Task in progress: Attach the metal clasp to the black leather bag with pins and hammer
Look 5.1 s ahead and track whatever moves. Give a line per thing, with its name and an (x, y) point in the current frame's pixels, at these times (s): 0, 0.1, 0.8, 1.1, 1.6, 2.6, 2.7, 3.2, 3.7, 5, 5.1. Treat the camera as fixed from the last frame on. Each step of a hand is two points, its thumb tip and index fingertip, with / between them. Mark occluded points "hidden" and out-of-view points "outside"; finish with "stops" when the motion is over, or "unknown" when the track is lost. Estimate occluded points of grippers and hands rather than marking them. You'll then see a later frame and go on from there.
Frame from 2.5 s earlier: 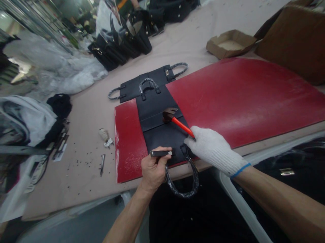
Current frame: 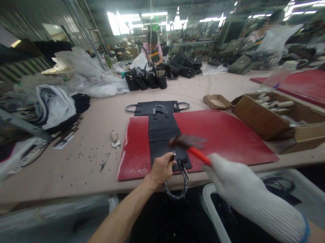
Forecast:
claw hammer with orange and black handle: (199, 155) (200, 159) (179, 144) stops
flat dark metal pronged punch: (173, 156) (173, 159) (146, 143) (116, 143) (115, 151) (112, 159) stops
slim silver hole punch: (105, 162) (105, 162) (105, 162) hidden hidden (101, 160) (100, 160) (148, 147) (164, 152) (167, 155) (167, 154)
left hand: (172, 161)/(175, 160) (172, 161)/(175, 160) (150, 143)/(147, 143) (121, 149)/(120, 149) (110, 151)/(111, 154) (107, 153)/(102, 156) (109, 158)/(104, 158) (149, 145)/(144, 145) (168, 153)/(163, 151) (168, 158)/(172, 158) (168, 158)/(172, 159)
right hand: (213, 163)/(214, 166) (211, 167)/(217, 172) (181, 155)/(185, 154) stops

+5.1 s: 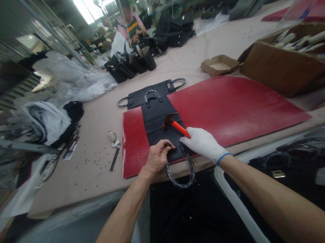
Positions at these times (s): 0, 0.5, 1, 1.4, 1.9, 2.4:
claw hammer with orange and black handle: (180, 128) (194, 117) hidden (190, 148) (193, 122) (198, 129)
slim silver hole punch: (166, 143) (171, 146) (172, 144) (170, 146) (171, 147) (169, 152)
left hand: (168, 147)/(172, 148) (171, 149)/(175, 150) (171, 149)/(175, 150) (171, 148)/(175, 149) (173, 149)/(175, 150) (163, 144)/(167, 144)
right hand: (182, 138)/(187, 138) (196, 131)/(206, 140) (234, 130)/(227, 127) (205, 150)/(212, 154) (196, 131)/(198, 129) (180, 149)/(175, 136)

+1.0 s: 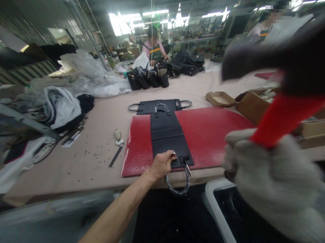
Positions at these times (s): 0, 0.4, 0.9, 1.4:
claw hammer with orange and black handle: (277, 118) (192, 158) (194, 139) (197, 146)
left hand: (172, 157)/(175, 160) (172, 157)/(175, 158) (174, 158)/(176, 160) (169, 151)/(171, 152)
right hand: (230, 144)/(226, 143) (204, 161)/(209, 166) (196, 147)/(197, 146) (180, 160)/(177, 147)

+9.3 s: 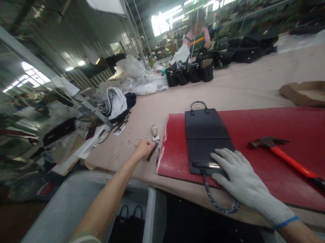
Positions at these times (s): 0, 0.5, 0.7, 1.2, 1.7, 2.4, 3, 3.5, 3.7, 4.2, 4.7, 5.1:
punch tool wrapped in white tape: (155, 133) (154, 127) (154, 124) (171, 148) (182, 158) (183, 162) (182, 160) (183, 161) (185, 162) (185, 168) (182, 161) (184, 161)

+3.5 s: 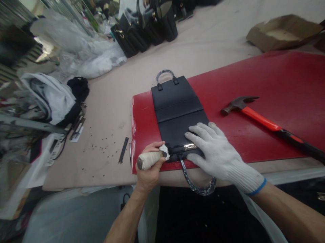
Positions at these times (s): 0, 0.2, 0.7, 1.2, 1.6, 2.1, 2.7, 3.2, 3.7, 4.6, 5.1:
claw hammer with orange and black handle: (263, 120) (263, 120) (263, 120) (263, 120) (263, 120) (263, 120) (255, 114) (266, 130) (208, 148) (240, 120) (239, 125)
punch tool wrapped in white tape: (151, 159) (153, 159) (155, 167) (151, 158) (153, 157) (157, 151) (167, 143) (167, 140) (166, 143) (166, 141) (142, 148)
left hand: (165, 157)/(159, 152) (166, 157)/(160, 152) (166, 159)/(163, 156) (164, 155)/(160, 152) (166, 155)/(162, 151) (168, 153)/(165, 147) (172, 152)/(172, 148) (173, 151)/(171, 147) (173, 151)/(171, 147) (172, 150)/(171, 147) (155, 149)/(154, 146)
right hand: (190, 151)/(187, 135) (190, 151)/(186, 135) (190, 151)/(186, 135) (190, 151)/(187, 135) (190, 151)/(187, 135) (190, 151)/(187, 135) (245, 130)/(248, 116) (269, 155)/(264, 149) (253, 170)/(259, 170) (251, 136)/(252, 127) (215, 149)/(209, 137)

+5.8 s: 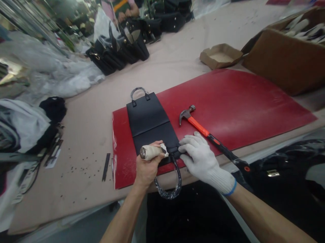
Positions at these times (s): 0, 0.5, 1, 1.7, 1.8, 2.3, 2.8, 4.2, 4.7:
punch tool wrapped in white tape: (152, 152) (161, 156) (160, 157) (160, 157) (160, 158) (161, 156) (162, 157) (163, 153) (162, 162)
left hand: (164, 152)/(160, 148) (171, 155)/(167, 149) (171, 155)/(167, 149) (170, 154)/(167, 150) (169, 154)/(167, 149) (169, 153)/(167, 148) (170, 154)/(168, 148) (171, 151)/(169, 146) (171, 158)/(168, 154)

